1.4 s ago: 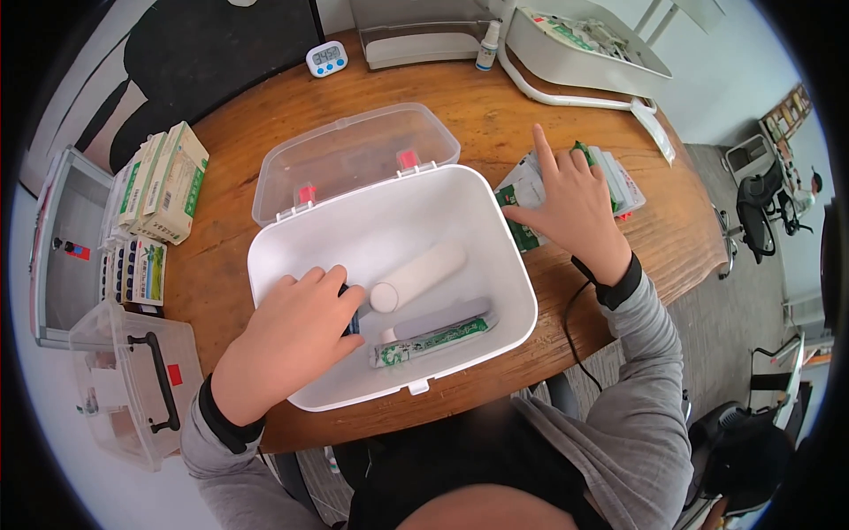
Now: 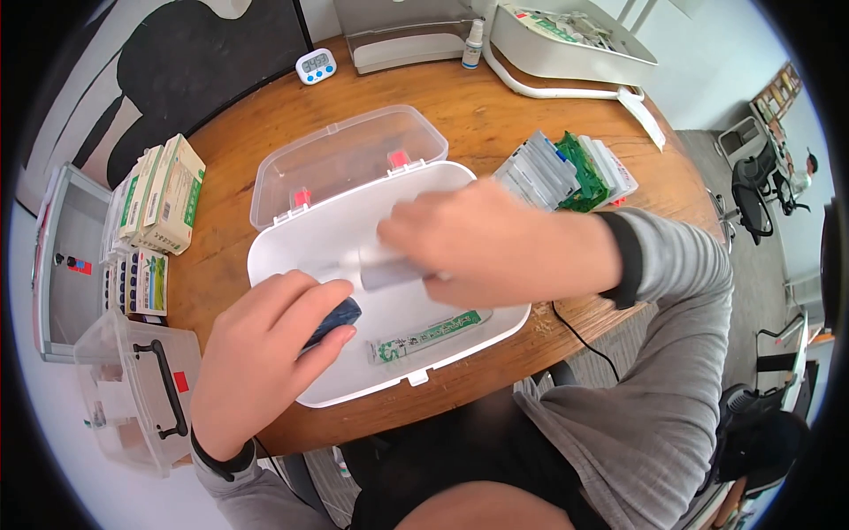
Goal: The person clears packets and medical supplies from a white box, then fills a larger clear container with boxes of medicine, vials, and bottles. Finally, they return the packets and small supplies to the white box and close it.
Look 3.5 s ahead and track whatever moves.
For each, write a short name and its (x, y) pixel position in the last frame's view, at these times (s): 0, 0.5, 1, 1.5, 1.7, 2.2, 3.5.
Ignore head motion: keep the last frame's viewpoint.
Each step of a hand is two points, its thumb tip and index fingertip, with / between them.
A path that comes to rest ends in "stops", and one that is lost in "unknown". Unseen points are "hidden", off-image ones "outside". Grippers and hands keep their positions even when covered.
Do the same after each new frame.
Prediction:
small dark blue case: (332, 322) (372, 326) (561, 390) (548, 264) (543, 233) (548, 240) (548, 240)
pair of white and grey tube-shaped items: (395, 265) (603, 234) (602, 222) (601, 223) (602, 224) (599, 224) (621, 213)
long green and clear packet: (428, 337) (428, 337) (428, 337) (428, 337) (428, 337) (428, 337) (515, 281)
left hand: (345, 338)/(340, 301) (374, 353)/(375, 310) (529, 410)/(572, 379) (563, 268)/(579, 247) (551, 252)/(563, 221) (535, 421)/(556, 381) (465, 344)/(461, 331)
right hand: (435, 266)/(412, 240) (619, 241)/(606, 216) (627, 230)/(620, 210) (626, 237)/(626, 221) (626, 236)/(625, 221) (623, 237)/(622, 218) (591, 294)/(592, 248)

